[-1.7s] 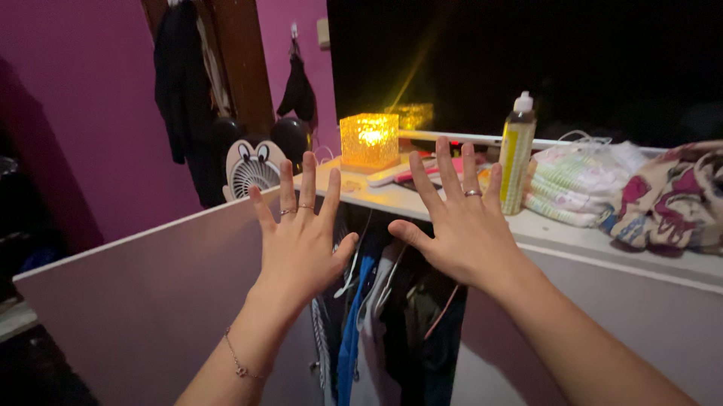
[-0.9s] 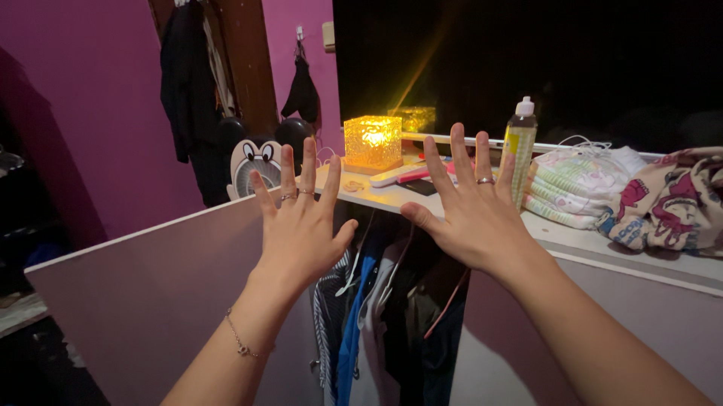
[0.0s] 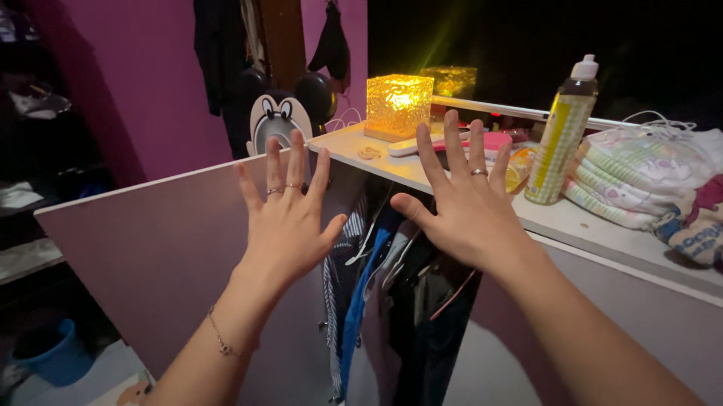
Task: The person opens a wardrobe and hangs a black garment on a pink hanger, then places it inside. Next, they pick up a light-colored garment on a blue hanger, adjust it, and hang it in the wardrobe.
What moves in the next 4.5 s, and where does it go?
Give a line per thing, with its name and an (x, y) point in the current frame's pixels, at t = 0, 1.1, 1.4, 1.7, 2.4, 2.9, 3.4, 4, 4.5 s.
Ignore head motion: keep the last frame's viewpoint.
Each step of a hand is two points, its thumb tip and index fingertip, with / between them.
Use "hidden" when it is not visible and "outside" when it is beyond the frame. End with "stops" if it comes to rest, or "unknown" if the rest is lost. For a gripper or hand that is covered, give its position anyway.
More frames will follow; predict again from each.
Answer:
left hand: (342, 218)/(320, 148) (335, 301)/(334, 239) (349, 321)/(356, 266) (371, 337)/(389, 289) (356, 312)/(378, 286) (342, 293)/(357, 278) (332, 310)/(359, 287) (325, 326)/(356, 299) (267, 308)/(246, 266)
right hand: (394, 202)/(423, 126) (365, 298)/(375, 233) (375, 334)/(390, 271) (396, 345)/(416, 291) (392, 320)/(399, 270) (409, 310)/(406, 290) (401, 287)/(402, 273) (394, 293)/(383, 271) (309, 302)/(317, 248)

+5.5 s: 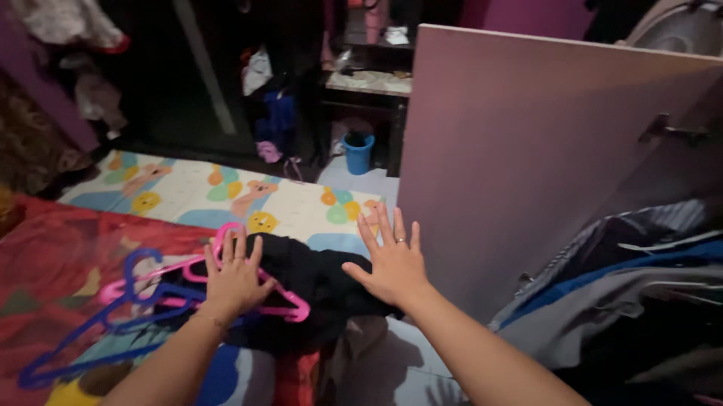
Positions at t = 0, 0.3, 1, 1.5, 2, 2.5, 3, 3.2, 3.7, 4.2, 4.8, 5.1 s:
pink plastic hanger: (209, 284) (209, 284) (209, 284) (209, 284) (212, 280) (215, 286) (239, 274) (258, 251) (299, 229) (319, 198) (362, 191) (376, 163)
black garment: (307, 289) (307, 289) (307, 289) (307, 289) (307, 289) (307, 289) (307, 289) (307, 289) (296, 285) (290, 274) (329, 273) (345, 283)
left hand: (273, 283)/(256, 237) (274, 298)/(263, 252) (299, 276)/(305, 233) (289, 280)/(297, 240) (283, 287)/(291, 279) (270, 276)/(282, 250) (211, 306)/(235, 244) (207, 311)/(221, 252) (236, 263)/(238, 254) (281, 196)/(284, 193) (356, 176)/(363, 179) (385, 201)/(392, 201)
right hand: (346, 267)/(362, 215) (330, 281)/(346, 226) (336, 264)/(366, 224) (287, 278)/(321, 244) (293, 300)/(312, 259) (296, 297)/(301, 292) (311, 294)/(314, 285) (323, 290)/(329, 283) (346, 288)/(354, 283) (344, 265)/(352, 264) (362, 241)/(377, 235) (383, 244)/(391, 237)

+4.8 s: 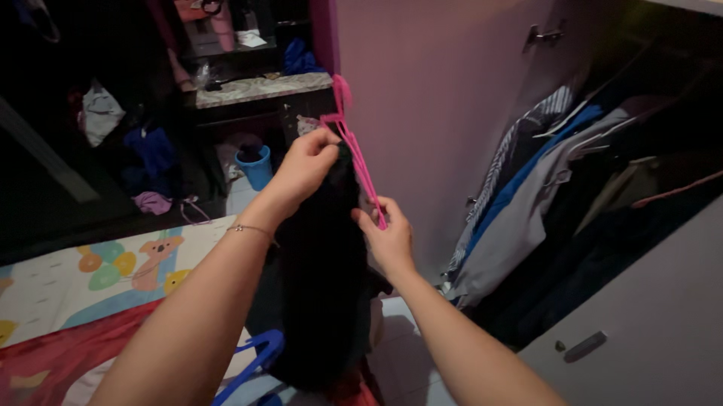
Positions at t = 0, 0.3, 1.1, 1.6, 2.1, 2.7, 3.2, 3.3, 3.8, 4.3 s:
pink plastic hanger: (355, 158) (362, 123) (428, 137) (535, 147) (592, 143) (598, 132) (522, 131) (526, 130) (589, 129) (626, 98)
black garment: (322, 271) (341, 274) (435, 284) (474, 265) (503, 243) (489, 237) (471, 241) (470, 239) (486, 245) (448, 235)
left hand: (336, 150)/(342, 151) (382, 158)/(386, 157) (401, 197)/(403, 202) (488, 159)/(492, 167) (536, 143)/(533, 157) (494, 134)/(498, 128) (494, 139)/(517, 155) (491, 138)/(518, 150) (492, 119)/(493, 122) (465, 119)/(464, 125)
right hand: (359, 213)/(369, 204) (381, 208)/(385, 199) (494, 216)/(495, 203) (548, 227)/(567, 228) (565, 225)/(592, 223) (566, 223)/(579, 217) (526, 236)/(537, 225) (525, 236)/(537, 224) (588, 216)/(587, 215) (707, 185)/(681, 200)

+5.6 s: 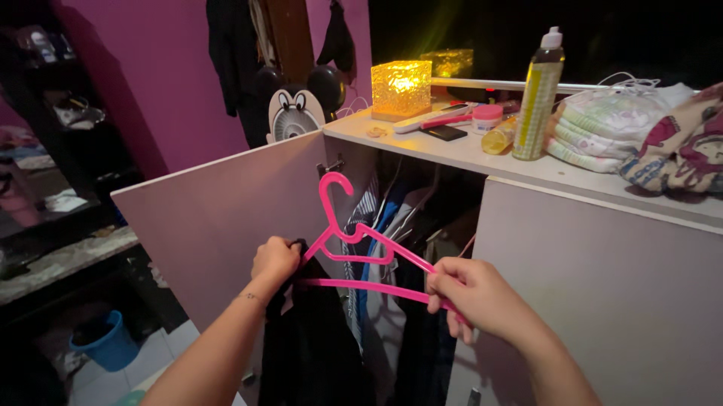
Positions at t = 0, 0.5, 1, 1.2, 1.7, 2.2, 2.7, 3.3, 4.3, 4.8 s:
pink plastic hanger: (352, 259) (341, 271) (345, 262) (343, 244) (332, 244) (290, 247) (294, 274) (304, 276) (316, 280) (324, 276)
black garment: (311, 338) (320, 346) (306, 349) (301, 345) (302, 353) (313, 354) (328, 350) (332, 353) (327, 358) (333, 358)
left hand: (298, 244)/(294, 244) (306, 246)/(302, 249) (308, 259)/(306, 252) (305, 250)/(300, 246) (292, 245)/(285, 242) (247, 242)/(242, 245) (256, 272)/(250, 269) (271, 270)/(261, 273) (294, 268)/(282, 267) (279, 256)/(284, 260)
right hand: (435, 277)/(434, 297) (414, 285)/(416, 304) (427, 269)/(426, 260) (414, 290)/(418, 268) outside/(384, 389) (440, 350)/(423, 325) (422, 265)/(412, 258) (388, 254)/(361, 240) (346, 277)/(330, 258) (358, 269)/(354, 254)

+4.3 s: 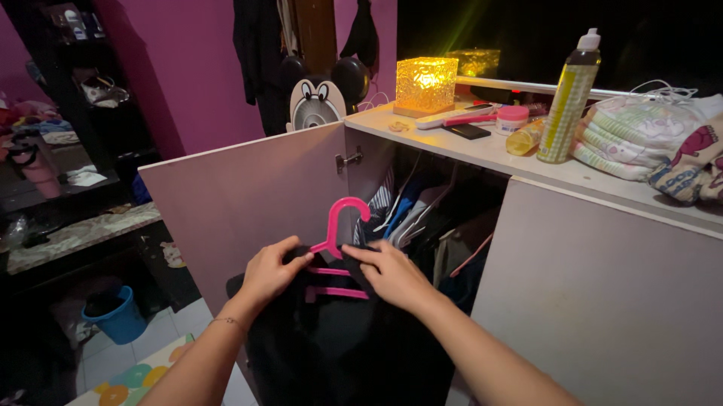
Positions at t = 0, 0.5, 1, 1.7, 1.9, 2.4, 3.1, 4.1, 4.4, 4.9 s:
pink plastic hanger: (332, 268) (339, 265) (337, 258) (327, 272) (318, 264) (314, 272) (350, 286) (375, 248) (368, 253) (392, 246)
black garment: (339, 344) (344, 345) (346, 351) (339, 346) (331, 337) (331, 336) (367, 338) (381, 288) (383, 294) (394, 299)
left hand: (311, 255)/(299, 253) (297, 243)/(300, 247) (274, 252)/(276, 241) (297, 273)/(295, 269) (287, 266)/(285, 268) (283, 278)/(280, 278) (317, 287)/(314, 292) (349, 251)/(345, 257) (340, 252)/(338, 258) (370, 248)/(367, 253)
right hand: (362, 267)/(348, 247) (374, 260)/(371, 246) (381, 253)/(379, 240) (364, 258)/(369, 240) (358, 262)/(363, 241) (384, 275)/(396, 246) (413, 244)/(434, 233) (411, 236)/(422, 233) (430, 250)/(440, 262) (422, 250)/(448, 243)

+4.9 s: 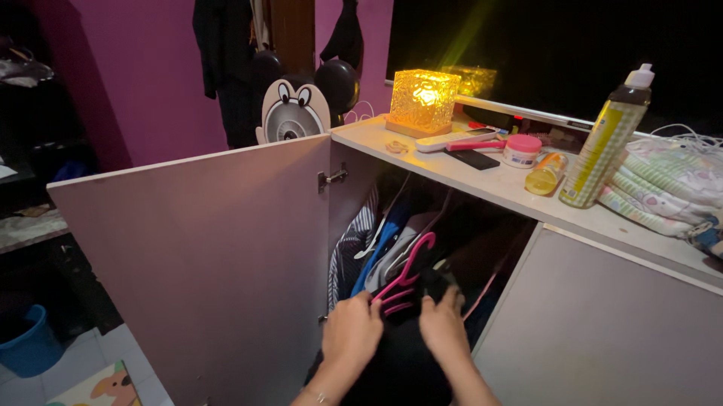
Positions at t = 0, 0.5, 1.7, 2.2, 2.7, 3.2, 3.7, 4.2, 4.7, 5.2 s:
pink plastic hanger: (398, 291) (428, 255) hidden (449, 242) (449, 233) hidden hidden hidden (491, 254) (491, 254)
black garment: (401, 359) (415, 348) (433, 323) (429, 330) (430, 327) (433, 327) (433, 330) (416, 360) (441, 297) (431, 309)
left hand: (378, 299)/(372, 304) (407, 273)/(403, 278) (450, 230)/(442, 236) (452, 247)/(444, 245) (448, 237)/(446, 238) (457, 244)/(450, 246) (439, 225)/(440, 227) (423, 297)/(418, 293) (409, 306)/(417, 292) (398, 315)/(405, 283)
right hand: (429, 293)/(456, 283) (410, 261)/(444, 238) (457, 234)/(448, 238) (460, 239)/(450, 244) (461, 229)/(455, 230) (473, 226)/(456, 248) (453, 233)/(451, 235) (413, 284)/(414, 274) (433, 326)/(440, 325) (438, 335)/(444, 329)

